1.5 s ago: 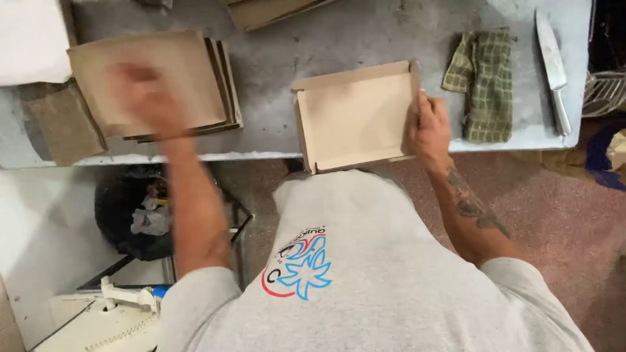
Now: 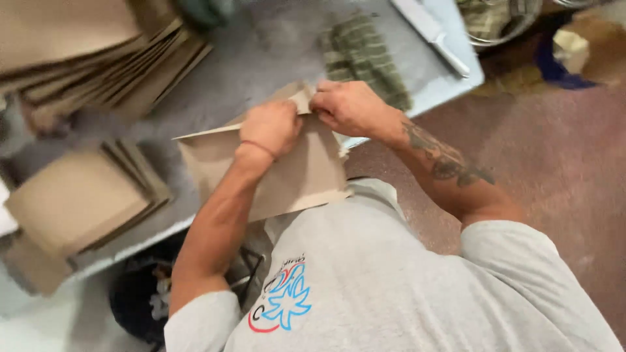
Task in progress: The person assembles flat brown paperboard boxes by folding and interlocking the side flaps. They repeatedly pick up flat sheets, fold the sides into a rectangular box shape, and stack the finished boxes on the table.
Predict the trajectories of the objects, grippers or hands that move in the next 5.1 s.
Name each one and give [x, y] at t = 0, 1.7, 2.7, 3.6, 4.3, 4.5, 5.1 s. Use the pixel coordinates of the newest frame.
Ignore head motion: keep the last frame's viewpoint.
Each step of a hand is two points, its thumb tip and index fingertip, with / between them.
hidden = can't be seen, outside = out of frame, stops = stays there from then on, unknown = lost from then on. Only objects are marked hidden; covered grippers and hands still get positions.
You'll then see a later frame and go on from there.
brown paperboard box: [269, 161] [360, 116] [273, 171] [261, 193] [245, 118] [245, 160] [255, 164]
left hand: [300, 118]/[289, 120] [359, 23]/[343, 36] [241, 101]/[227, 94] [259, 141]/[260, 138] [188, 101]/[152, 88] [193, 117]/[205, 101] [230, 106]/[225, 108]
right hand: [319, 116]/[324, 111] outside [259, 98]/[252, 99] [278, 126]/[269, 127] [284, 99]/[283, 105] [258, 137]/[256, 131] [237, 94]/[234, 92]

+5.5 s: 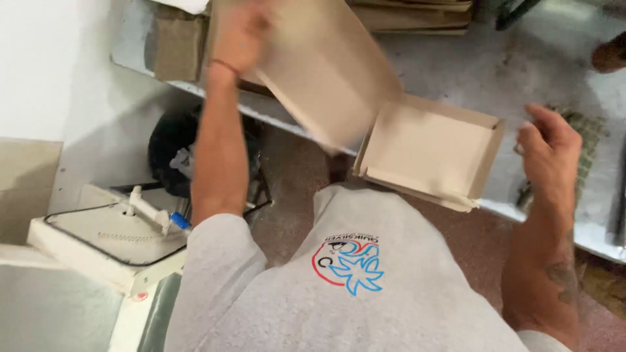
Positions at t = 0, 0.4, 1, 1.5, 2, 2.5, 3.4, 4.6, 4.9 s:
brown paperboard box: [323, 64] [264, 25] [259, 27] stops
brown paperboard box: [430, 152] [430, 139] [429, 143] [418, 141] [400, 149] [473, 121] [409, 161] [378, 162] [380, 164]
left hand: [269, 25]/[282, 11] [225, 11]/outside [438, 115]/[461, 109] [483, 113]/[461, 108] [449, 126]/[446, 122] [450, 48]/outside [454, 102]/[437, 99] [427, 136]/[418, 134] [430, 141]/[429, 125]
right hand: [522, 121]/[521, 103] [486, 158]/[496, 141] [482, 144]/[486, 141] [511, 128]/[501, 119] [479, 136]/[476, 134] [560, 136]/[536, 130] [474, 111]/[480, 109] [452, 145]/[449, 138] [447, 138]/[450, 139]

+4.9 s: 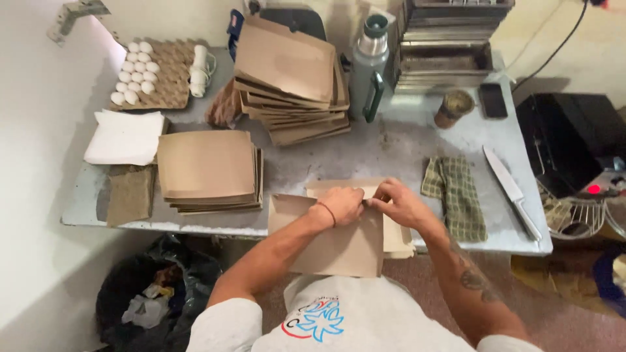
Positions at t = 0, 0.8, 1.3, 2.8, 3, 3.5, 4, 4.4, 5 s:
brown paperboard box: [327, 235] [346, 224] [346, 225] [206, 158] stops
brown paperboard box: [381, 210] [381, 210] [381, 210] [369, 213] [372, 198] [355, 207] [350, 211] [367, 211] [356, 213]
left hand: [362, 208]/[357, 196] [359, 168]/[346, 171] [359, 169]/[355, 169] [364, 192]/[365, 181] [372, 174]/[369, 172] [365, 187]/[358, 185] [362, 191]/[357, 187] [370, 178]/[364, 156] [353, 163]/[348, 163]
right hand: [371, 200]/[374, 201] [370, 169]/[367, 161] [375, 173]/[379, 174] [389, 199]/[394, 181] [396, 177]/[396, 166] [386, 187]/[382, 183] [377, 191]/[379, 189] [389, 171]/[381, 168] [374, 175]/[378, 160]

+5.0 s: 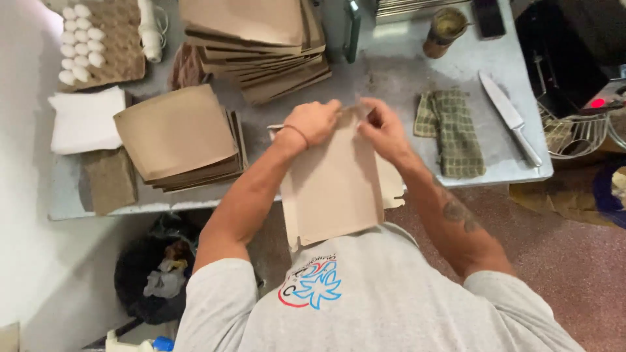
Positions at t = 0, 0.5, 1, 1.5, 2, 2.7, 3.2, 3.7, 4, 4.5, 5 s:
brown paperboard box: [333, 178] [334, 182] [344, 149] [325, 180] [325, 193] [336, 152] [339, 177] [344, 179] [196, 118] [174, 143] [174, 143]
brown paperboard box: [390, 184] [390, 184] [390, 184] [390, 184] [390, 184] [390, 184] [390, 184] [390, 184] [390, 184] [343, 174] [348, 179]
left hand: [335, 116]/[329, 116] [343, 120]/[335, 120] [336, 100]/[319, 65] [356, 136]/[339, 144] [353, 155]/[341, 157] [310, 101]/[302, 103] [350, 117]/[333, 126] [332, 120]/[329, 117] [129, 135]/[123, 128] [135, 160]/[106, 162] [360, 165]/[351, 141]
right hand: [359, 125]/[361, 107] [364, 120]/[365, 117] [386, 88]/[381, 93] [372, 135]/[370, 129] [370, 153]/[369, 149] [399, 128]/[386, 136] [373, 113]/[364, 109] [373, 122]/[362, 110] [422, 143]/[416, 134] [385, 171]/[396, 153] [386, 169]/[394, 147]

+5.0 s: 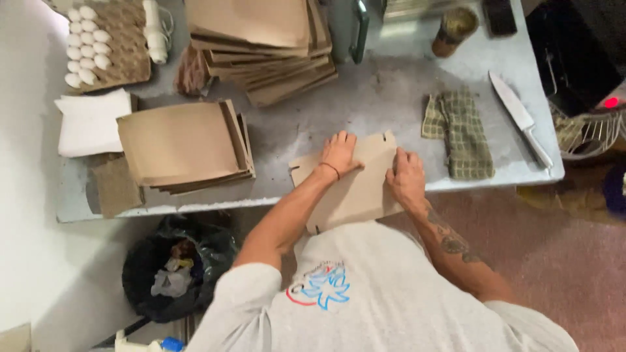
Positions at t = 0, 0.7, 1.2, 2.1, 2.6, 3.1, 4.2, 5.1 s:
brown paperboard box: [350, 183] [362, 164] [361, 148] [339, 139] [338, 137] [340, 138] [357, 148] [359, 149]
left hand: [363, 168]/[354, 143] [330, 151]/[333, 139] [333, 150]/[336, 143] [310, 160]/[289, 143] [305, 168]/[295, 157] [307, 163]/[302, 156] [305, 168]/[305, 145] [347, 207]/[344, 193]
right hand: [389, 173]/[398, 150] [372, 148]/[362, 130] [365, 140]/[360, 140] [356, 132]/[358, 131] [352, 131]/[352, 124] [355, 130]/[355, 125] [358, 129]/[360, 125] [365, 204]/[366, 193]

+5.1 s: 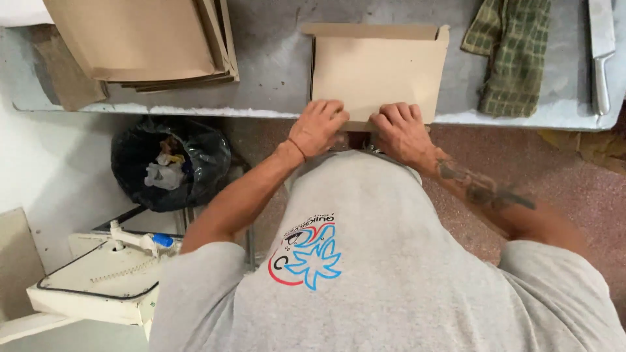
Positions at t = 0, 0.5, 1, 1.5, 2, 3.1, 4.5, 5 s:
brown paperboard box: [377, 76] [374, 70] [368, 68] [368, 75] [357, 67] [369, 81] [364, 97] [340, 109]
left hand: [348, 133]/[347, 115] [329, 116]/[333, 114] [367, 114]/[371, 111] [394, 121]/[404, 96] [382, 72]/[398, 57] [392, 49]/[401, 18] [396, 18]/outside [375, 20]/[364, 24]
right hand: [369, 133]/[373, 121] [381, 115]/[381, 108] [398, 92]/[414, 55] [428, 67]/[436, 78] [395, 51]/[414, 39] [428, 57]/[432, 32] [446, 24]/[430, 19] [409, 28]/outside

